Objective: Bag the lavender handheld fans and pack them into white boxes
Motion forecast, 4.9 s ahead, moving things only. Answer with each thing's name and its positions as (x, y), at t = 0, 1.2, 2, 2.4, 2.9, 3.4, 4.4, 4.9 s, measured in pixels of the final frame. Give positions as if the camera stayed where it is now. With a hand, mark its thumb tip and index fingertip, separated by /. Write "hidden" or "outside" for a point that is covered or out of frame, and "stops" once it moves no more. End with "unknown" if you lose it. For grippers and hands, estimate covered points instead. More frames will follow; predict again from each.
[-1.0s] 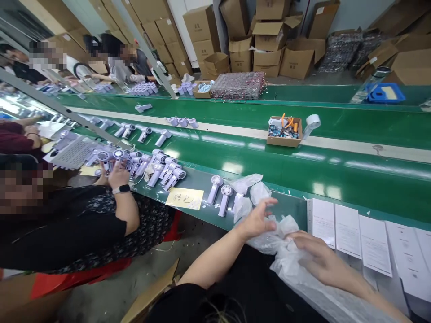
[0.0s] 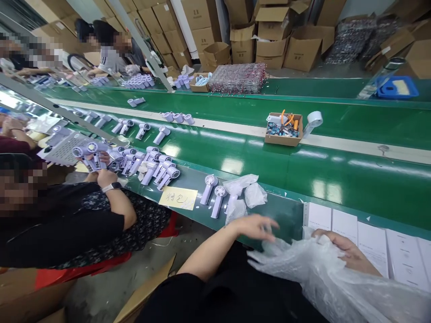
bundle of bubble wrap bags: (320, 278) (266, 256) (283, 269) (272, 304) (275, 270) (238, 286) (222, 283) (255, 224)
crumpled clear plastic bag: (239, 185) (246, 178) hidden hidden hidden hidden hidden hidden
crumpled clear plastic bag: (236, 210) (236, 210) (238, 211) (256, 224) hidden hidden hidden hidden
left hand: (271, 240)/(275, 231) (247, 178)/(248, 178) (235, 214)/(231, 206) (250, 238)/(256, 215) (253, 257)/(253, 257) (236, 245)/(242, 243) (215, 288)/(248, 251) unknown
right hand: (330, 253)/(314, 248) (284, 243)/(275, 213) (291, 247)/(281, 228) (269, 261)/(258, 218) unknown

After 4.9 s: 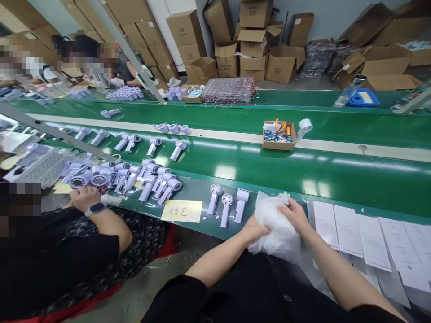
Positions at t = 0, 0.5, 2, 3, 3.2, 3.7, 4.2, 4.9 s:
bundle of bubble wrap bags: (275, 227) (265, 214) stops
lavender handheld fan: (214, 198) (214, 198) (241, 212) (308, 273) (315, 272) (315, 295) (330, 300) (281, 226)
bubble wrap bag: hidden hidden hidden (296, 218) (306, 219) (317, 250) (330, 293) (287, 226)
right hand: (280, 207)/(279, 198) (255, 226)/(255, 210) (281, 237)/(277, 233) (308, 259)/(307, 254) (312, 261)/(314, 249) (316, 270)/(321, 267) (346, 316)/(343, 319) (315, 235)/(313, 238)

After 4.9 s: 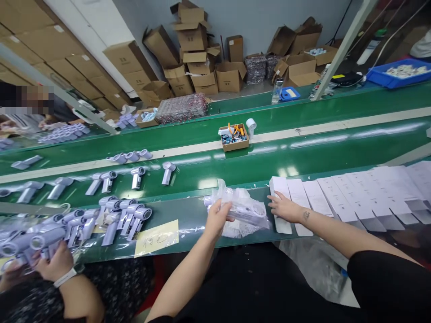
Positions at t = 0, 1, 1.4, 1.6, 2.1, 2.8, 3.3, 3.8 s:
lavender handheld fan: (244, 214) (280, 163) (276, 173) hidden hidden hidden hidden hidden
lavender handheld fan: (224, 195) (224, 195) (224, 195) (224, 195) (224, 195) (253, 202) (272, 223) (270, 221)
white product box: (281, 193) (282, 179) (280, 181) (283, 177) (283, 154) (284, 144) stops
bubble wrap bag: (245, 212) (278, 160) (276, 171) hidden hidden hidden hidden hidden
bubble wrap bag: hidden hidden hidden hidden hidden hidden (243, 213) (243, 198)
left hand: (231, 202)/(232, 202) (272, 153)/(269, 156) (271, 172)/(270, 170) (285, 185)/(284, 180) (272, 200)/(267, 199) (249, 209)/(246, 210) (235, 217)/(236, 218) (248, 204)/(249, 206)
right hand: (276, 211)/(276, 214) (281, 186)/(283, 169) (278, 188)/(281, 172) (280, 188)/(283, 173) (284, 164)/(287, 149) (259, 195)/(255, 198) (271, 218)/(267, 215) (264, 212)/(261, 208)

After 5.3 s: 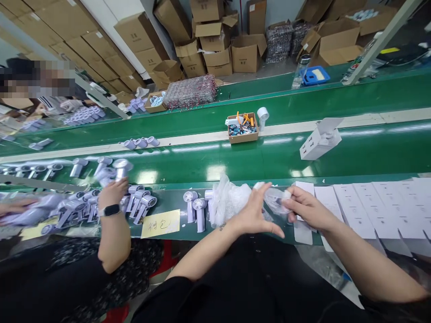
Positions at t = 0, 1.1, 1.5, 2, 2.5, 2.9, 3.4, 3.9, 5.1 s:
lavender handheld fan: (277, 203) (282, 194) hidden hidden hidden hidden hidden hidden hidden
lavender handheld fan: (200, 214) (200, 214) (200, 214) (200, 214) (199, 212) (234, 213) (287, 245) (265, 255) (282, 232)
white product box: (304, 202) (277, 199) (283, 191) (291, 155) (299, 143) stops
bubble wrap bag: (276, 201) (276, 188) hidden hidden hidden hidden hidden hidden hidden
bubble wrap bag: hidden hidden hidden hidden hidden hidden (245, 215) (247, 209) (280, 228)
left hand: (282, 223)/(273, 190) (268, 191)/(261, 189) (283, 201)/(283, 195) (255, 205)/(254, 204) (205, 223)/(200, 225) (230, 223)/(232, 227) (244, 238)/(249, 237) (252, 227)/(253, 221) (277, 251)/(283, 210)
right hand: (285, 202)/(287, 205) (284, 206)/(284, 188) (273, 210)/(282, 191) (294, 167)/(298, 151) unknown

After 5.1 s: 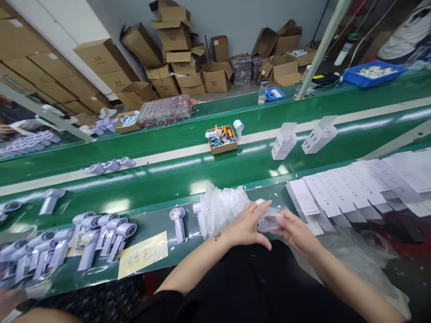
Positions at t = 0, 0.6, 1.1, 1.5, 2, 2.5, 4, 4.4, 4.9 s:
lavender handheld fan: (178, 223) (178, 223) (178, 223) (178, 223) (178, 223) (178, 220) (279, 240) (281, 232) (284, 221)
lavender handheld fan: (271, 221) (249, 212) (265, 195) hidden hidden hidden hidden hidden hidden
white product box: (303, 197) (290, 204) (280, 193) (278, 191) (284, 167) (290, 146) stops
bubble wrap bag: (269, 219) (250, 211) (266, 193) hidden hidden hidden hidden hidden hidden
bubble wrap bag: hidden hidden hidden hidden hidden hidden (258, 202) (272, 220) (284, 221)
left hand: (270, 241)/(268, 203) (236, 199)/(235, 201) (261, 193)/(255, 189) (275, 185)/(272, 182) (266, 202)/(264, 195) (184, 228)/(181, 233) (270, 232)/(271, 231) (268, 218)/(268, 218) (276, 222)/(272, 210)
right hand: (279, 216)/(281, 222) (296, 215)/(301, 221) (275, 207)/(280, 197) (273, 202)/(278, 192) unknown

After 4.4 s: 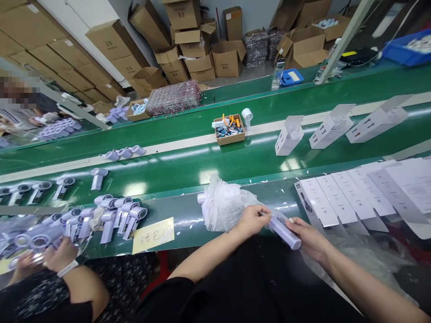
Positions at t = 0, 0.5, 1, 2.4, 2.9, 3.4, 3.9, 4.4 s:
lavender handheld fan: (283, 231) (287, 222) (259, 207) hidden hidden hidden hidden hidden
white product box: (318, 203) (318, 203) (317, 201) hidden hidden (259, 146) stops
bubble wrap bag: (275, 218) (287, 223) (260, 208) hidden hidden hidden hidden hidden
left hand: (270, 215)/(270, 216) (278, 223)/(275, 209) (252, 197)/(246, 197) (276, 213)/(281, 202) (227, 224)/(228, 221) (235, 232)/(235, 225) (214, 223)/(214, 224) (212, 212)/(205, 212)
right hand: (285, 219)/(291, 226) (302, 222)/(296, 216) (334, 229)/(314, 226) unknown

